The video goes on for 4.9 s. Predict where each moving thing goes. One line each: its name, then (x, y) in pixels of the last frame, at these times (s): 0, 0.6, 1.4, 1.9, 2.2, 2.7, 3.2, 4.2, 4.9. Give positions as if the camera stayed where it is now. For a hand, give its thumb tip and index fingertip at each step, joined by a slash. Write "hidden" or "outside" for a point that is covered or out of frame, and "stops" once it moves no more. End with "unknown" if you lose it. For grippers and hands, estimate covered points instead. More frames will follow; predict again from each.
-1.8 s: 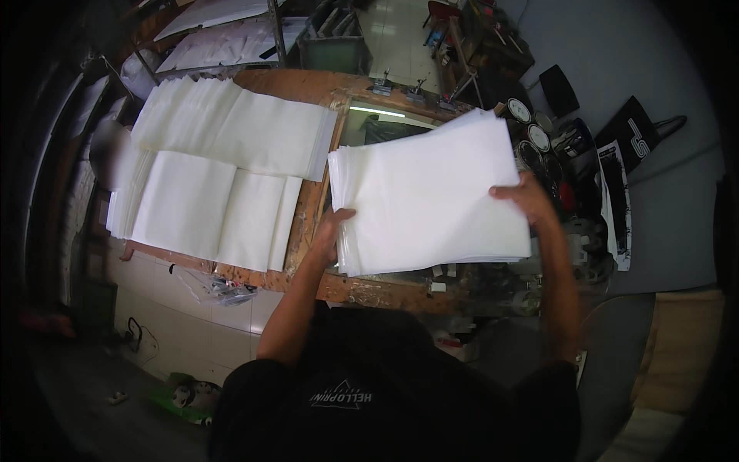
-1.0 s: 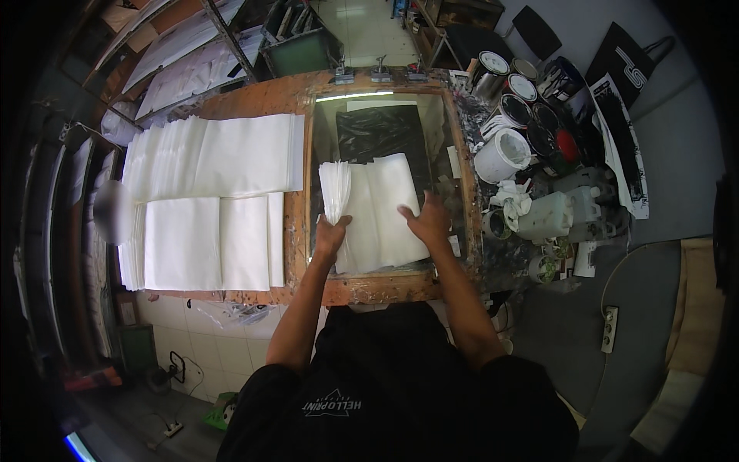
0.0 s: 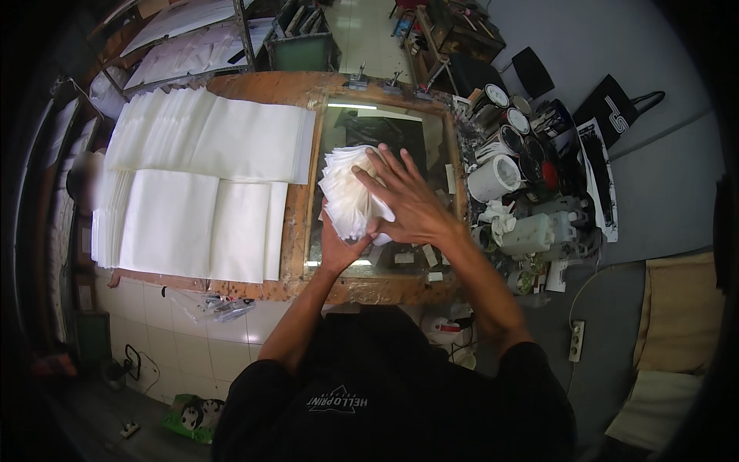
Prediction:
thick stack of white fabric sheets: (358, 194) (372, 204) (391, 207) (397, 209) (397, 207) (372, 205) (375, 203) (349, 179) (379, 206)
left hand: (373, 237)/(332, 197) (379, 238)/(338, 200) (387, 246)/(367, 206) (392, 250)/(354, 202) (390, 249)/(349, 199) (383, 249)/(361, 208) (360, 230)/(346, 210) (346, 171)/(338, 152) (334, 207)/(297, 180)
right hand: (361, 233)/(360, 167) (372, 206)/(376, 146) (430, 198)/(439, 203) (436, 214)/(425, 154) (428, 207)/(426, 147) (372, 220)/(374, 154) (436, 245)/(458, 216) (380, 185)/(377, 182) (421, 201)/(423, 190)

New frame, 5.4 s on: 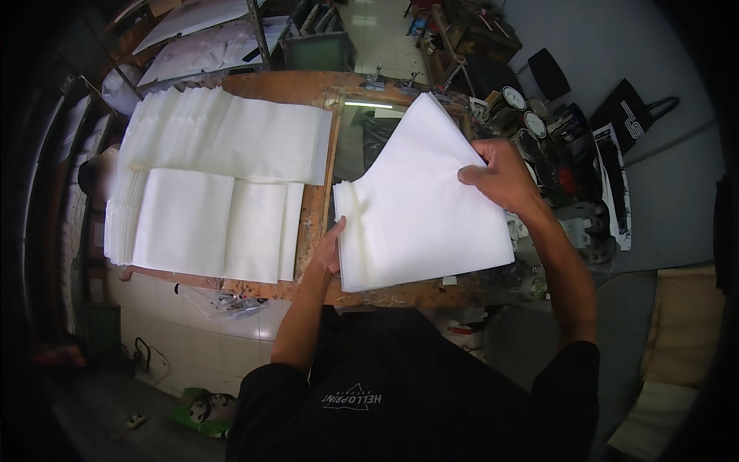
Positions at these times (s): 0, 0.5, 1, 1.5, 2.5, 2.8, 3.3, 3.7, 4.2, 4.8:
thick stack of white fabric sheets: (421, 208) (407, 216) (433, 151) (395, 210) (395, 190) (397, 189) (383, 220) (392, 208) (445, 161) (377, 223)
left hand: (347, 217)/(360, 217) (335, 234)/(343, 220) (374, 188)/(403, 181) (327, 222)/(318, 207) (339, 210)/(313, 190) (339, 215)/(317, 198) (334, 226)/(310, 190) (351, 222)/(349, 211) (369, 212)/(388, 194) (329, 230)/(311, 206)
right hand: (466, 174)/(460, 166) (468, 199)/(466, 185) (441, 81)/(428, 47) (453, 206)/(462, 180) (447, 206)/(449, 203) (438, 210)/(449, 207) (431, 211)/(444, 206) (433, 190)/(435, 172) (484, 135)/(480, 78) (426, 216)/(440, 205)

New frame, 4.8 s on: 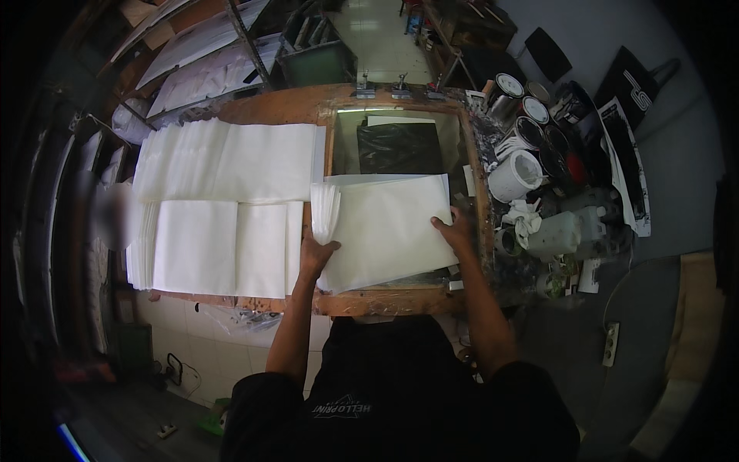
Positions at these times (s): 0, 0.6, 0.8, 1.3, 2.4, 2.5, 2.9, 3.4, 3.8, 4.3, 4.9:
thick stack of white fabric sheets: (383, 231) (393, 201) (395, 182) (395, 217) (388, 194) (388, 196) (397, 207) (389, 210) (391, 191) (391, 194) (392, 209)
left hand: (335, 243)/(316, 221) (357, 239)/(318, 217) (349, 222)/(312, 205) (349, 234)/(335, 215) (353, 218)/(307, 203) (356, 228)/(312, 210) (344, 225)/(323, 211) (338, 231)/(311, 205) (342, 225)/(306, 205) (340, 225)/(313, 208) (341, 228)/(317, 200)
right hand: (434, 220)/(448, 207) (451, 213)/(469, 198) (451, 203)/(462, 195) (455, 215)/(465, 199) (457, 204)/(464, 196) (458, 216)/(463, 206) (456, 210)/(460, 203) (445, 205)/(452, 197) (445, 200)/(452, 198) (447, 208)/(458, 206) (446, 200)/(457, 194)

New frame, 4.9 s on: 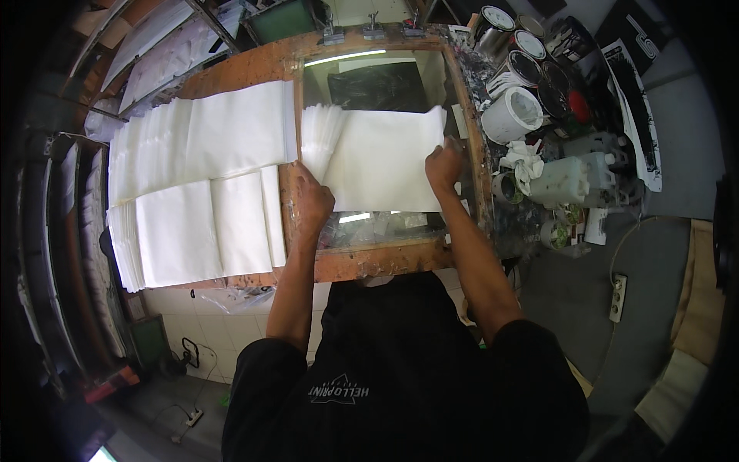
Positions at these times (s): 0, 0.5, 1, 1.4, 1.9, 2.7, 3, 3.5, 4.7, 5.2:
thick stack of white fabric sheets: (375, 159) (377, 145) (377, 147) (379, 163) (375, 132) (377, 166) stops
left hand: (322, 187)/(293, 161) (331, 183)/(297, 166) (322, 184)/(292, 169) (320, 190)/(293, 168) (331, 195)/(285, 178) (317, 190)/(295, 175) (323, 187)/(292, 173) (376, 150)/(364, 125) (388, 148)/(379, 121) (340, 179)/(302, 157)
right hand: (435, 145)/(447, 137) (439, 149)/(449, 142) (441, 157)/(452, 147) (436, 155)/(450, 144) (449, 154)/(456, 143) (438, 176)/(443, 174) (433, 182)/(438, 180) (429, 185)/(431, 184) stops

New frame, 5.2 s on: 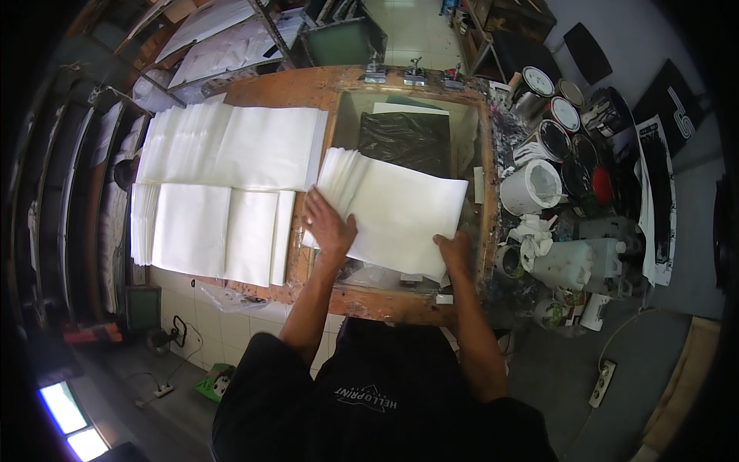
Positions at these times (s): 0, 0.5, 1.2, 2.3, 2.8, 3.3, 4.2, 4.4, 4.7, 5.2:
thick stack of white fabric sheets: (388, 215) (396, 213) (391, 207) (254, 361) (199, 354) (137, 309) (105, 285) (104, 285) (108, 283) (110, 282)
left hand: (351, 217)/(319, 189) (359, 220)/(319, 191) (352, 210)/(320, 190) (259, 383)/(251, 379) (217, 377)/(217, 382) (153, 332)/(156, 338) (113, 300)/(116, 304) (110, 299)/(112, 303) (111, 303)/(110, 307) (116, 305)/(113, 307)
right hand: (435, 237)/(442, 237) (447, 223)/(457, 220) (441, 217)/(450, 215) (290, 335)/(293, 323) (211, 326)/(216, 317) (143, 286)/(148, 283) (108, 266)/(111, 256) (105, 266)/(106, 261) (105, 256)/(105, 253) (109, 254)/(108, 251)

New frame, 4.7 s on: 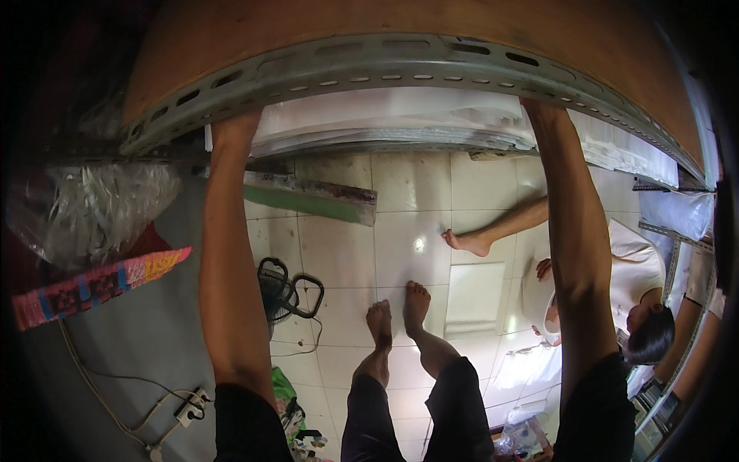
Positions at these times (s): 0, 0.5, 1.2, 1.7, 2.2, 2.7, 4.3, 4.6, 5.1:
thick stack of white fabric sheets: (387, 111) (391, 115) (457, 130) (457, 130) hidden hidden hidden hidden hidden
left hand: (265, 87)/(243, 72) (267, 95)/(253, 74) (349, 113)/(331, 83) (552, 337)/(564, 314) (696, 169)/(703, 154) (694, 148)/(701, 139) unknown
right hand: (498, 46)/(501, 38) (507, 80)/(511, 66) (466, 342)/(467, 335) (429, 411)/(426, 411) (403, 394)/(398, 390) (441, 349)/(428, 346) (502, 321)/(490, 317) (523, 325)/(511, 320) (686, 303)/(675, 312)

